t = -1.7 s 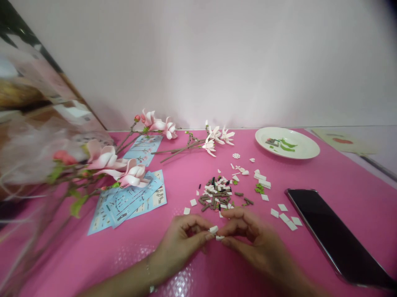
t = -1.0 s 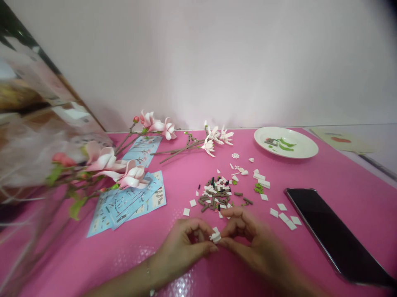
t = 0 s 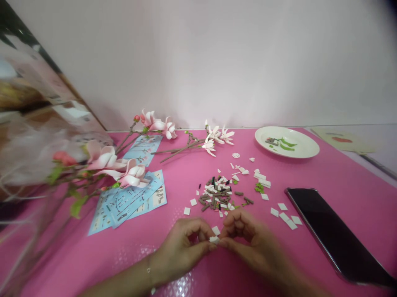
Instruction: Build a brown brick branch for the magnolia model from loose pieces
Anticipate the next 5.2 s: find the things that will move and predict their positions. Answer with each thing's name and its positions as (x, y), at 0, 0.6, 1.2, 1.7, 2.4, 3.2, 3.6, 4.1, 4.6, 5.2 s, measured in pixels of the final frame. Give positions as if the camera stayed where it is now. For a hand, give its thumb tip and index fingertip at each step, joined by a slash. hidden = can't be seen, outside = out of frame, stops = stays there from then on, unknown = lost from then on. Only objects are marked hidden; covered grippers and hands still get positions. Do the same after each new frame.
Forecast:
small white clip brick: hidden hidden hidden hidden (200, 236) (200, 236) (200, 236) (200, 236) (205, 224) (208, 223)
left hand: (217, 243)/(213, 246) (217, 239)/(213, 242) (223, 248)/(212, 252) (223, 246)/(212, 254) (188, 209)/(185, 222) (183, 225)/(186, 229) (186, 221)/(188, 230) (196, 219)/(198, 227) (209, 224)/(205, 226) (216, 228)/(211, 221)
right hand: (218, 239)/(227, 233) (222, 234)/(225, 236) (220, 246)/(215, 244) (220, 248)/(214, 244) (230, 222)/(222, 218) (242, 203)/(231, 195) (238, 206)/(224, 191) (240, 203)/(228, 196) (237, 200)/(232, 201) (233, 209)/(226, 206)

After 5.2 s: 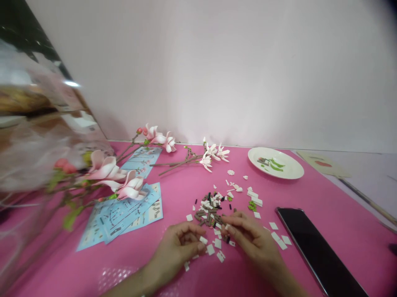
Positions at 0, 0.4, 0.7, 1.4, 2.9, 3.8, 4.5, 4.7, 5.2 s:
small white clip brick: (203, 240) (201, 237) (202, 241) (206, 245) (209, 254) (210, 258) stops
small white tile: (227, 227) (224, 232) (221, 233) (216, 243) (212, 254) (212, 258) stops
left hand: (211, 244)/(206, 237) (208, 238)/(202, 239) (210, 244)/(205, 240) (212, 250)/(209, 244) (215, 259)/(216, 259) (215, 260)/(214, 261) (212, 262)/(215, 264) stops
right hand: (228, 226)/(220, 222) (224, 233)/(220, 229) (222, 239)/(219, 231) (218, 243)/(213, 246) (213, 253)/(214, 261) (213, 256)/(216, 267) stops

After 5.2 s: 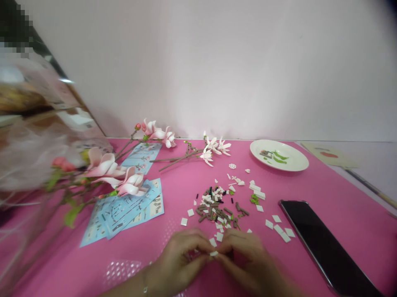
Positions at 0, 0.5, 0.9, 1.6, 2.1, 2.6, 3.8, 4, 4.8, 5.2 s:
small white clip brick: (213, 253) (211, 245) (211, 245) (205, 229) (208, 234) (209, 238) (210, 249) (211, 250) (212, 250) (212, 254)
small white tile: (215, 253) (212, 245) (212, 245) (206, 229) (209, 234) (210, 238) hidden hidden hidden hidden
white curved brick: hidden hidden hidden hidden (222, 238) (217, 245) (213, 251) (213, 252) (214, 251) (214, 255)
left hand: (213, 254)/(217, 257) (211, 247)/(211, 252) (211, 245)/(211, 251) (205, 228)/(204, 236) (211, 237)/(206, 240) (214, 241)/(210, 243) (220, 253)/(213, 254) (218, 252)/(211, 253) (214, 253)/(210, 257) (211, 256)/(212, 261)
right hand: (216, 251)/(220, 262) (233, 218)/(223, 198) (231, 215)/(222, 195) (234, 208)/(230, 211) (223, 242)/(225, 242) (219, 245)/(222, 244) (216, 253)/(220, 258) (218, 252)/(218, 252) (220, 252)/(217, 260) (221, 255)/(215, 259)

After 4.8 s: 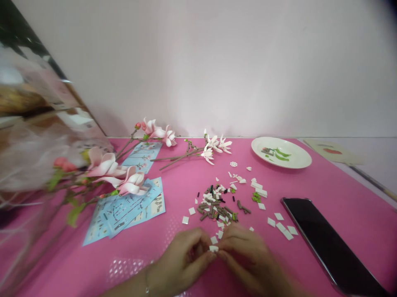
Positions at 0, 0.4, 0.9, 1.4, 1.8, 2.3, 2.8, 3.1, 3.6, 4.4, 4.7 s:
small white clip brick: (213, 248) (214, 253) (208, 236) (199, 247) (199, 247) (199, 247) (199, 247) (199, 247) hidden hidden hidden
small white hinge brick: (190, 258) (190, 258) (190, 258) (190, 258) (190, 258) hidden hidden hidden hidden (206, 232) (207, 232)
left hand: (215, 252)/(212, 256) (212, 254)/(214, 260) (208, 236)/(205, 245) (197, 223)/(204, 227) (193, 222)/(188, 244) (188, 259)/(190, 259) (183, 255)/(188, 259) (186, 251)/(189, 257) (203, 239)/(203, 243) (211, 231)/(210, 227) (212, 233)/(208, 233)
right hand: (221, 251)/(219, 259) (222, 253)/(216, 257) (223, 239)/(219, 243) (224, 232)/(222, 239) (224, 226)/(221, 233) (222, 226)/(218, 235) (235, 218)/(221, 210) (231, 219)/(216, 196) (235, 212)/(222, 201) (234, 211)/(226, 210) (233, 212)/(231, 217)

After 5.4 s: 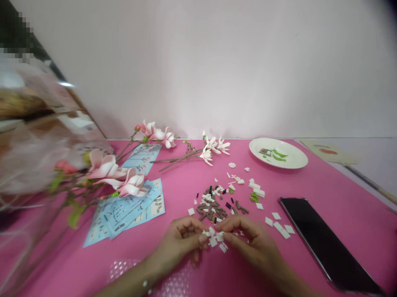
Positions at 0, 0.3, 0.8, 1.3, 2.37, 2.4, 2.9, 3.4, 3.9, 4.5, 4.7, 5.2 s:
small white hinge brick: (206, 234) (207, 236) (207, 236) (208, 239) (211, 245) (211, 245) (212, 247) (212, 248) (211, 250) (213, 247) (211, 247) (212, 251)
tiny white brick: (220, 235) (221, 235) (218, 235) (216, 242) (214, 245) (214, 245) (215, 248) (215, 249) (213, 251) stops
left hand: (211, 237)/(208, 235) (213, 240)/(209, 235) (212, 238)/(212, 235) (214, 240)/(213, 236) (217, 249)/(215, 244) (217, 249)/(215, 245) (217, 250)/(215, 246) (216, 250)/(216, 248) (212, 250)/(215, 251) (217, 251)/(213, 252) (213, 250)/(208, 252) (214, 253)/(209, 257)
right hand: (224, 232)/(223, 237) (221, 236)/(219, 235) (220, 236)/(215, 236) (217, 242)/(211, 242) (217, 244)/(220, 253) (217, 244)/(220, 253) (221, 245)/(221, 252) (221, 247)/(222, 255) (223, 250)/(221, 257) (221, 248)/(223, 255) (221, 245)/(220, 252) (219, 251)/(220, 258)

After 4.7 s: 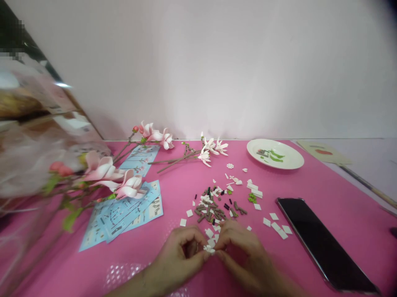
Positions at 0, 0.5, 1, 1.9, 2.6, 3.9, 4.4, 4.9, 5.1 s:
small white hinge brick: (209, 249) (210, 253) (203, 250) (199, 243) (186, 221) (187, 222) (187, 222) (189, 225) (191, 230)
left hand: (211, 252)/(206, 254) (212, 255)/(207, 259) (206, 252)/(200, 254) (201, 245)/(196, 249) (185, 223)/(183, 229) (188, 224)/(183, 229) (189, 225)/(184, 230) (191, 227)/(186, 231) (195, 232)/(189, 236)
right hand: (219, 247)/(218, 254) (217, 253)/(218, 259) (220, 243)/(219, 251) (230, 226)/(223, 223) (248, 204)/(244, 202) (217, 205)/(206, 194) (217, 203)/(204, 196) (217, 204)/(212, 199) (217, 217)/(215, 209)

